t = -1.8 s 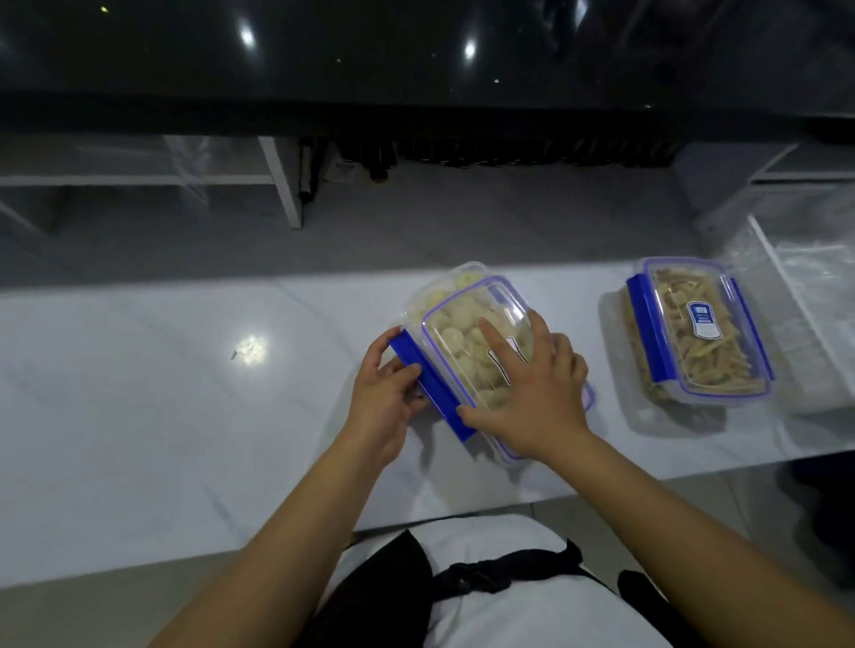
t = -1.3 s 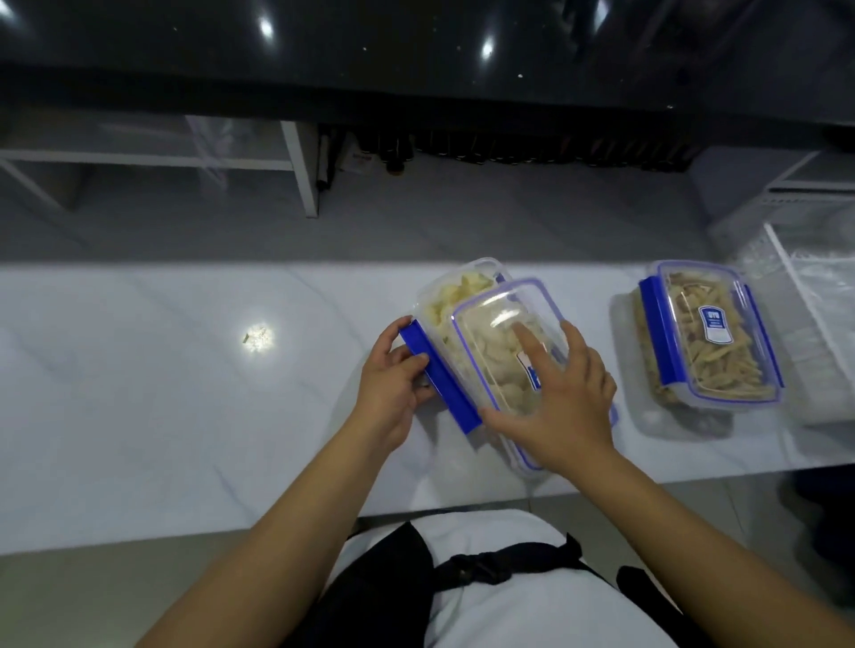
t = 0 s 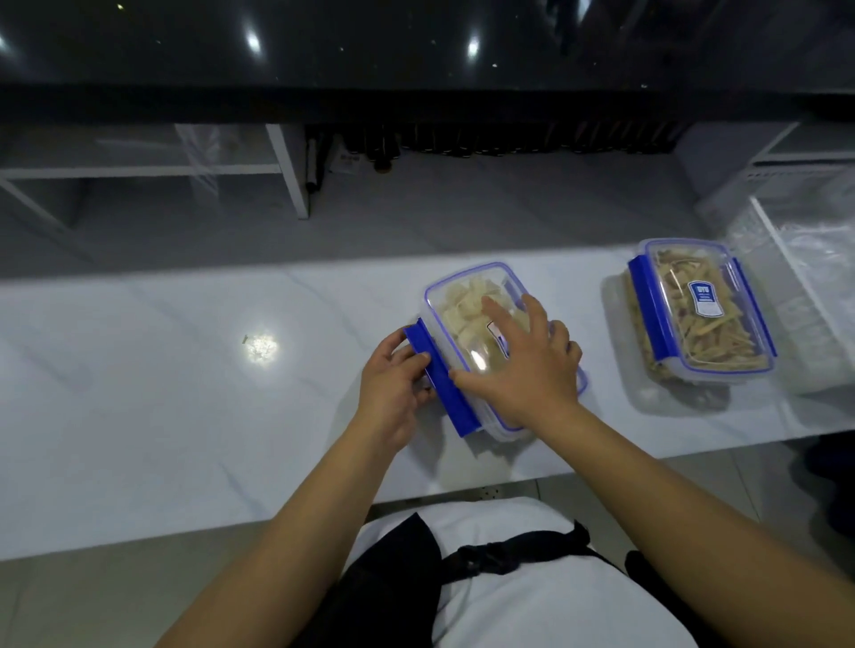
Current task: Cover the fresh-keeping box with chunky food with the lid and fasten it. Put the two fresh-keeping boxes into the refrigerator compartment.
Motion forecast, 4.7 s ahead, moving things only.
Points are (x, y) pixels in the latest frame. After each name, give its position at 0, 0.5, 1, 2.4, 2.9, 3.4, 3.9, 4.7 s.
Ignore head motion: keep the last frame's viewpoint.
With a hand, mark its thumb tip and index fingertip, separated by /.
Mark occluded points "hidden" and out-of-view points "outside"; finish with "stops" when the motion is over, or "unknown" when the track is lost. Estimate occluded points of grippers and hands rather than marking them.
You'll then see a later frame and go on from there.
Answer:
clear box of pale food chunks with blue latches: (492, 355) (476, 338) (478, 330) (478, 373) (485, 373) (486, 369) (497, 367) outside
clear lid with blue rim and label: (504, 347) (571, 388) (559, 382) (483, 365) (485, 366) (484, 363) (498, 358) outside
left hand: (427, 355)/(415, 329) (420, 343)/(410, 322) (424, 338)/(412, 318) (447, 370)/(420, 318) (449, 374)/(411, 324) (451, 371)/(412, 324) (451, 380)/(449, 356) outside
right hand: (452, 367)/(493, 294) (523, 426)/(547, 333) (508, 421)/(532, 335) (486, 406)/(471, 346) (515, 353)/(525, 325) (521, 343)/(523, 319) (557, 359)/(544, 359) outside

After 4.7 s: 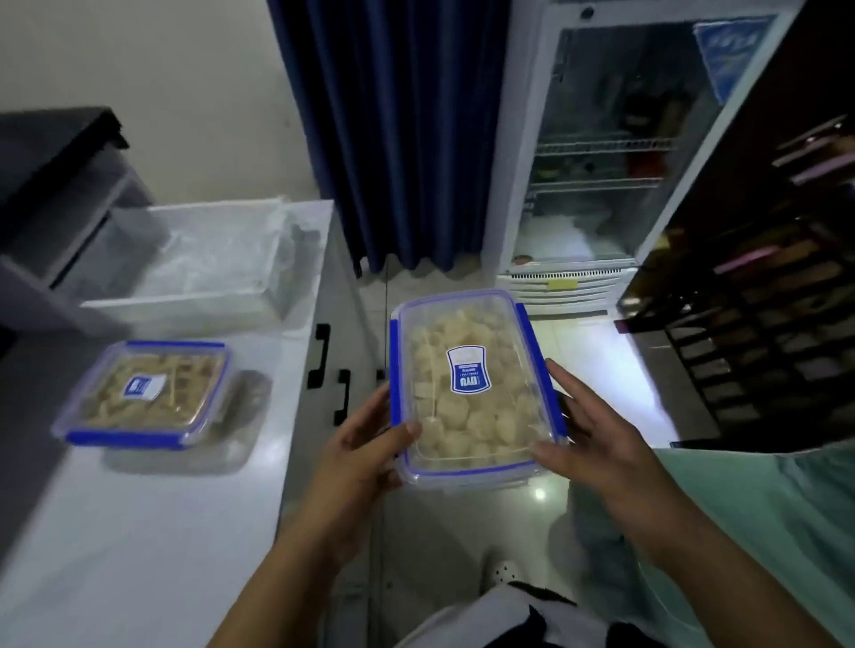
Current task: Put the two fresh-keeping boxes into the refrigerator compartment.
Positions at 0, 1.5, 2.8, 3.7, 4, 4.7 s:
clear box of pale food chunks with blue latches: (470, 393) (673, 95) (735, 173) outside outside (678, 80)
clear lid with blue rim and label: (469, 381) (676, 91) (742, 166) outside outside (679, 76)
glass refrigerator door: (625, 144) (625, 144) (696, 162) (780, 170) (802, 168) (802, 168)
left hand: (419, 427)/(407, 379) (607, 96)/(583, 90) (687, 144)/(689, 100) outside (817, 210)/(820, 202) (632, 143)/(628, 119)
right hand: (525, 453)/(537, 360) (684, 136)/(682, 135) (750, 213)/(763, 224) outside outside (684, 124)/(693, 115)

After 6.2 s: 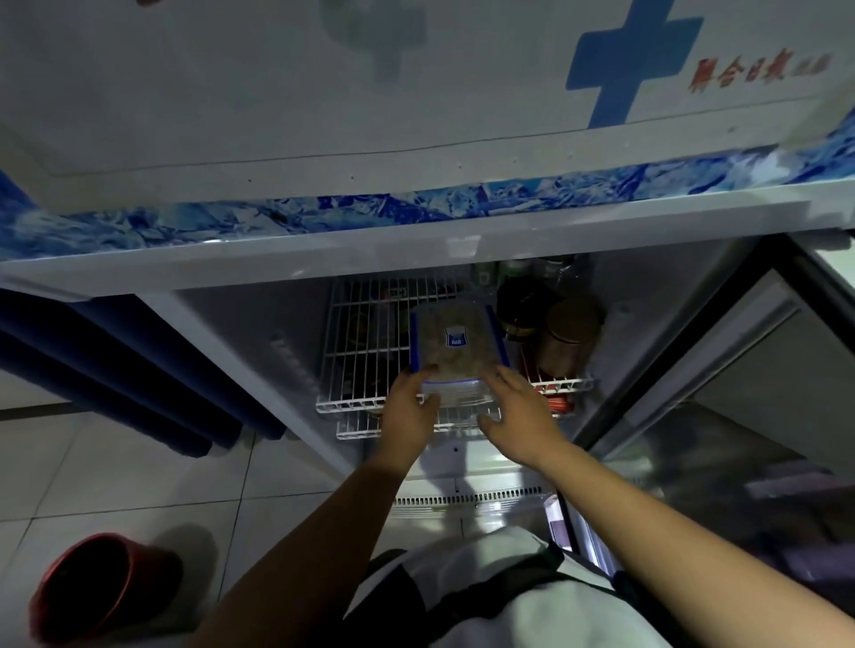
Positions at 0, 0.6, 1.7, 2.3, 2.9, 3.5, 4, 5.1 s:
left hand: (436, 396)/(438, 372) (436, 406)/(445, 369) outside outside unknown
right hand: (478, 419)/(481, 368) (471, 411)/(475, 369) outside/(102, 634) outside unknown

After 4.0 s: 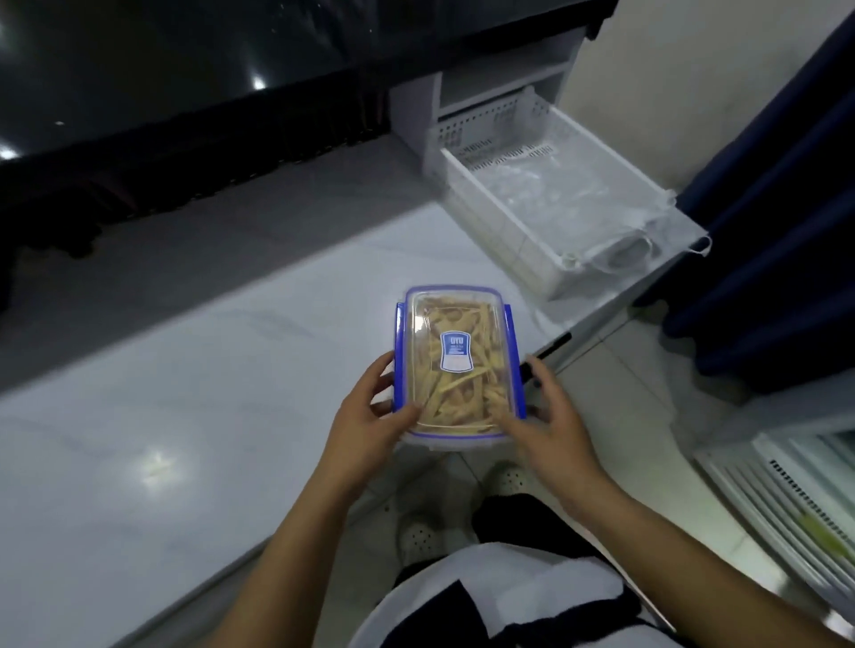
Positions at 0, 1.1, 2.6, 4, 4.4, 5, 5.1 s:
lidded clear box of food strips: (457, 362) outside outside outside outside outside outside
left hand: (425, 394)/(400, 348) outside outside outside outside outside outside
right hand: (491, 408)/(517, 351) outside outside outside outside outside outside

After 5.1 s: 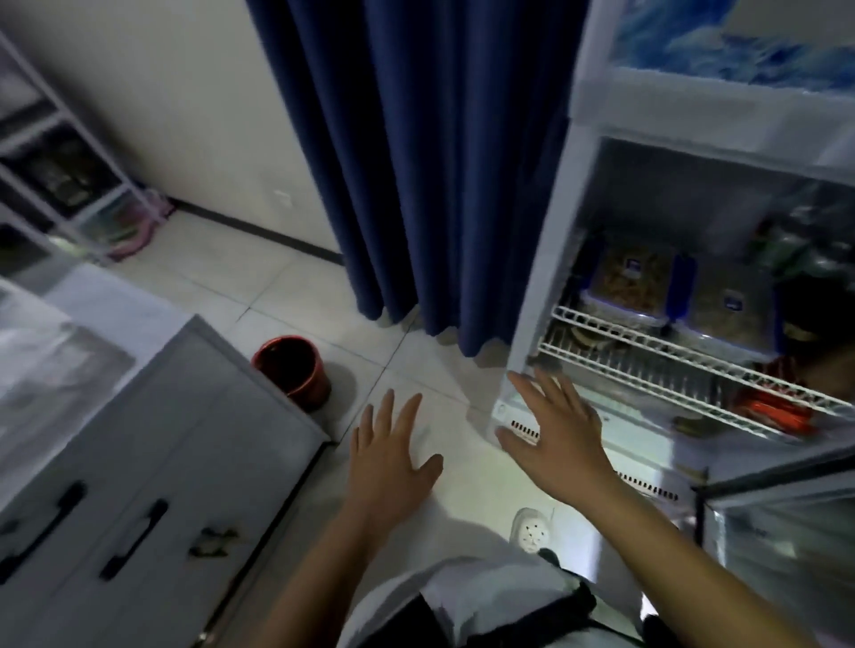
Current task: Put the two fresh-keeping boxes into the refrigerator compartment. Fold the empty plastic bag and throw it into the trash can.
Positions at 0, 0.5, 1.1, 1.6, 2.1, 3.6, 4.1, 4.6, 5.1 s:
glass refrigerator door: (791, 554) (791, 554) (791, 554) hidden outside (624, 287) hidden hidden hidden
thin clear plastic bag: (33, 354) (33, 354) (33, 354) (33, 354) (33, 354) (33, 354) (33, 354) (33, 354) outside
left hand: (439, 449)/(413, 388) (529, 529)/(519, 440) unknown
right hand: (496, 423)/(511, 367) (615, 541)/(660, 457) unknown

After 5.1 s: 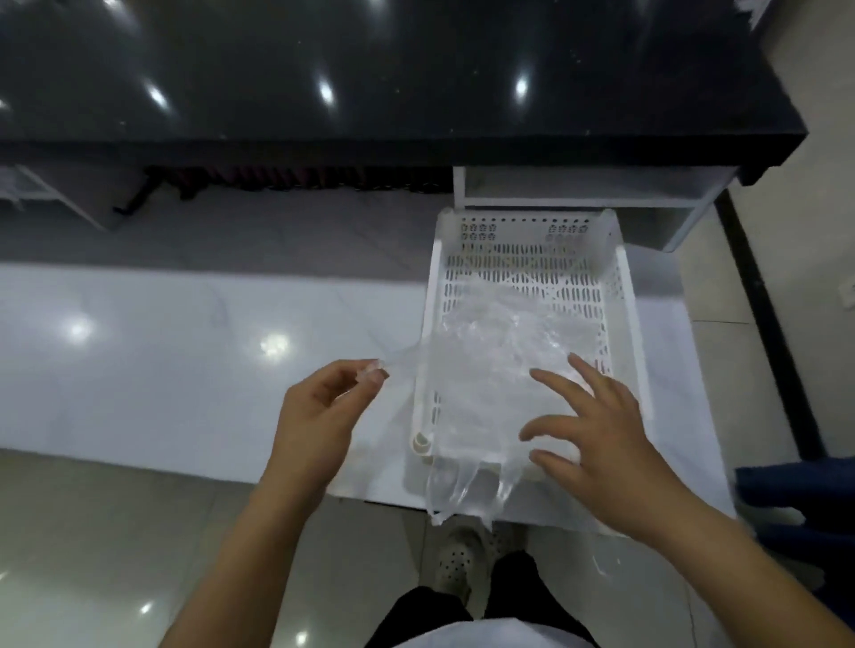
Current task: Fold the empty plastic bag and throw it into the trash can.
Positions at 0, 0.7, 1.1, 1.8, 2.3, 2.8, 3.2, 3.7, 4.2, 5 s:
thin clear plastic bag: (497, 374) (312, 331) (275, 382) (317, 387) (296, 385) (313, 380) (300, 375) (297, 368) stops
thin clear plastic bag: hidden (529, 391) (529, 391) (529, 391) (529, 391) (529, 391) (529, 391) (529, 391) (524, 385) (268, 335)
left hand: (382, 374)/(390, 374) (132, 338)/(139, 338) (159, 421)/(157, 416) (278, 373)/(264, 337) (266, 349)/(265, 305) (313, 329)/(313, 292) (288, 317)/(285, 283) (491, 351)/(515, 318) (502, 316)/(516, 314) (189, 356)/(191, 315)
right hand: (527, 456)/(514, 444) (293, 378)/(285, 379) (265, 437)/(264, 442) (317, 336)/(337, 301) (317, 343)/(338, 303) (299, 383)/(353, 335) (291, 371)/(334, 325) (538, 478)/(571, 453) (576, 387)/(607, 331) (298, 248)/(297, 250)

